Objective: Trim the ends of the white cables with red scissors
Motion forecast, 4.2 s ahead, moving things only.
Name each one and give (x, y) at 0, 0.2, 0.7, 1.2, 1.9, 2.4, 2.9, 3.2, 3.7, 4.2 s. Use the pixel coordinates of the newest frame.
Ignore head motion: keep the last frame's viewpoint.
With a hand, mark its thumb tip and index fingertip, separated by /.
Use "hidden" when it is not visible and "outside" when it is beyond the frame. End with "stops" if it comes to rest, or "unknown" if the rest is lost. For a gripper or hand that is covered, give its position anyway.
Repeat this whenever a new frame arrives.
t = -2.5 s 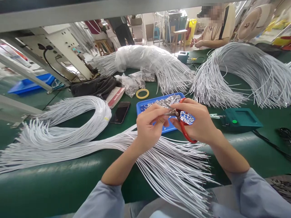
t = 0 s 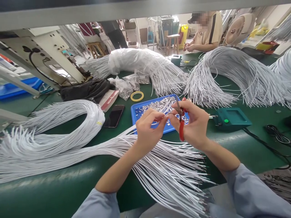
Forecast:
red-handled scissors: (181, 119) (185, 119) (186, 113) (187, 114) (178, 102) (182, 100) (186, 95) (186, 95) (187, 95) (210, 81)
white cable: (165, 116) (165, 116) (165, 117) (166, 117) (168, 121) (186, 143) hidden hidden hidden hidden
white cable: hidden hidden hidden hidden hidden hidden hidden (155, 116) (159, 113) (178, 118)
left hand: (169, 116)/(165, 120) (167, 116)/(165, 119) (167, 117)/(167, 124) (167, 120)/(166, 122) (171, 123)/(170, 125) (184, 142)/(181, 143) (153, 118)/(150, 117) (153, 118)/(152, 120) (157, 113)/(155, 117) (178, 121)/(175, 127)
right hand: (171, 116)/(170, 110) (171, 115)/(172, 107) (167, 117)/(170, 106) (168, 118)/(172, 108) (174, 102)/(170, 98) (179, 99)/(176, 95) (181, 94)/(180, 91) (180, 94)/(180, 91) (181, 93)/(180, 91) (198, 80)/(200, 75)

